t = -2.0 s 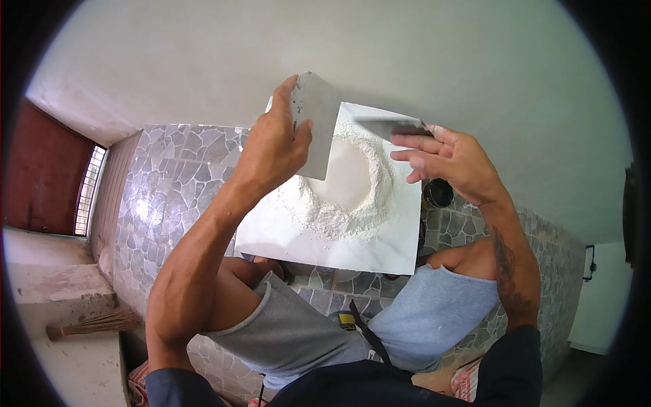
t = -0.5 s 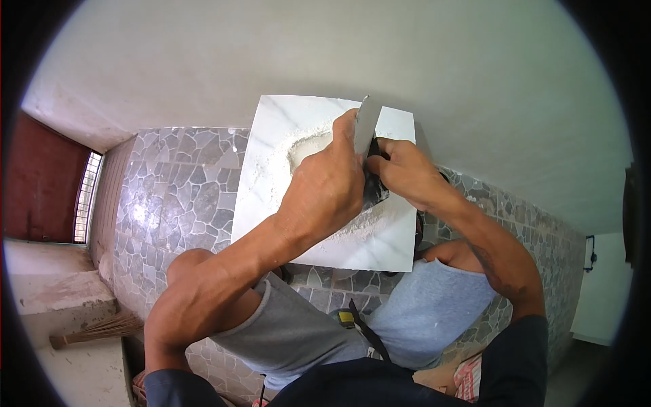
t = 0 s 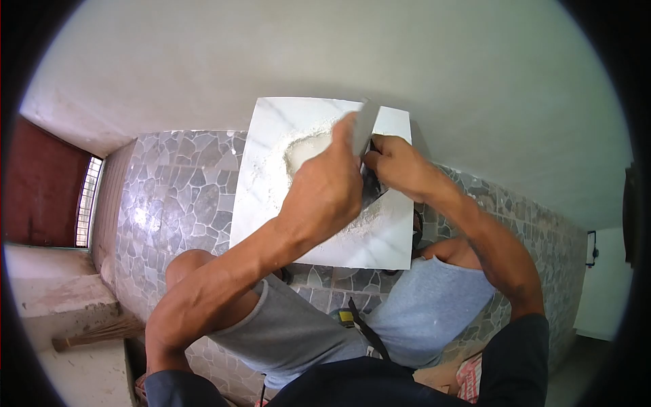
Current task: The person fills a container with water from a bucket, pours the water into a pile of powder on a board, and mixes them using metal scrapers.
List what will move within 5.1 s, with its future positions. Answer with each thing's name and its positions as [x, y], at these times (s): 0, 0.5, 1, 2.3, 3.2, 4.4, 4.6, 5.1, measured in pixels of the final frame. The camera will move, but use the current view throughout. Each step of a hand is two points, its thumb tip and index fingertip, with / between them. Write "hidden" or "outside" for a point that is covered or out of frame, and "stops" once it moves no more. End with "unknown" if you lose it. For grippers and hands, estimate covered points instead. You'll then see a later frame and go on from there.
plain gray metal scraper: [365, 130] [362, 133] [356, 126] [360, 126] [330, 124] [350, 125] [350, 130] [352, 131]
dark shiny plaster-stained metal scraper: [372, 175] [372, 176] [370, 174] [372, 168] [367, 143] [382, 113] [382, 115] [379, 120]
left hand: [351, 161]/[339, 112] [351, 160]/[339, 113] [354, 161]/[342, 113] [354, 167]/[343, 114] [326, 149]/[310, 113] [350, 156]/[333, 113] [353, 158]/[335, 114] [349, 176]/[343, 124]
right hand: [364, 160]/[358, 163] [367, 166]/[364, 165] [368, 166]/[362, 162] [365, 160]/[363, 155] [377, 140]/[366, 138] [371, 137]/[371, 158] [372, 133]/[369, 156] [371, 138]/[365, 155]

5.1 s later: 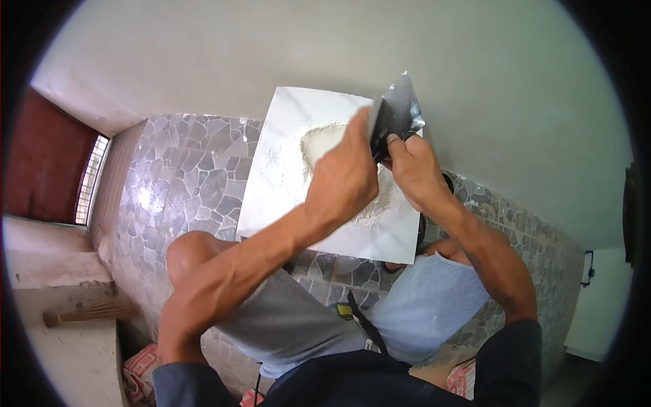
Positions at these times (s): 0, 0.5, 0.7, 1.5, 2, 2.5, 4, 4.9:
plain gray metal scraper: [375, 122] [366, 129] [364, 123] [321, 125] [302, 108] [294, 98] [306, 97] [299, 103]
dark shiny plaster-stained metal scraper: [398, 116] [381, 145] [380, 150] [425, 141] [434, 126] [437, 139] [385, 122] [422, 144]
left hand: [369, 164]/[367, 115] [361, 153]/[356, 110] [355, 148]/[346, 104] [315, 128]/[306, 93] [294, 104]/[283, 73] [289, 93]/[278, 63] [297, 98]/[288, 67] [292, 104]/[286, 72]
right hand: [390, 132]/[382, 148] [377, 162]/[379, 175] [374, 161]/[375, 175] [435, 133]/[429, 128] [459, 125]/[444, 115] [450, 138]/[456, 153] [384, 115]/[384, 109] [426, 134]/[427, 129]

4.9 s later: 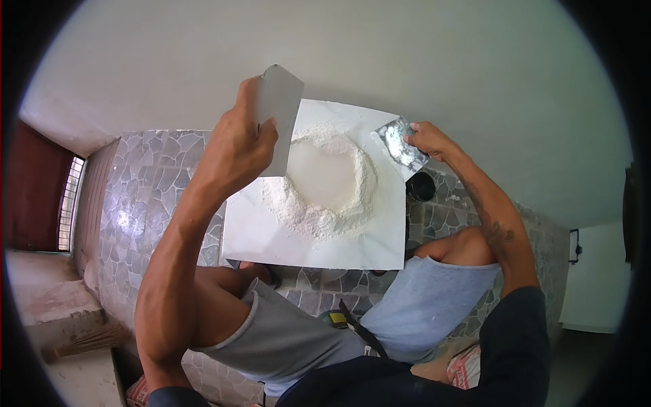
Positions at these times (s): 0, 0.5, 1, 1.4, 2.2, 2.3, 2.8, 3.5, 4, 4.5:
plain gray metal scraper: [278, 119] [288, 120] [286, 122] [287, 121] [255, 107] [252, 109] [252, 107] [247, 102] [231, 99] [220, 101]
dark shiny plaster-stained metal scraper: [402, 147] [403, 150] [389, 159] [387, 144] [338, 105] [357, 105] [354, 113] [300, 115] [277, 129] [316, 102]
left hand: [271, 121]/[262, 85] [279, 123]/[271, 87] [275, 125]/[268, 88] [278, 123]/[270, 88] [246, 108]/[233, 78] [243, 109]/[231, 80] [244, 109]/[232, 79] [237, 108]/[225, 76] [223, 104]/[207, 73] [212, 109]/[196, 78]
right hand: [406, 136]/[407, 131] [403, 142]/[401, 138] [390, 149]/[385, 148] [392, 134]/[386, 133] [344, 98]/[341, 90] [360, 96]/[357, 90] [355, 105]/[352, 100] [301, 110]/[293, 107] [290, 116]/[277, 116] [314, 94]/[311, 91]

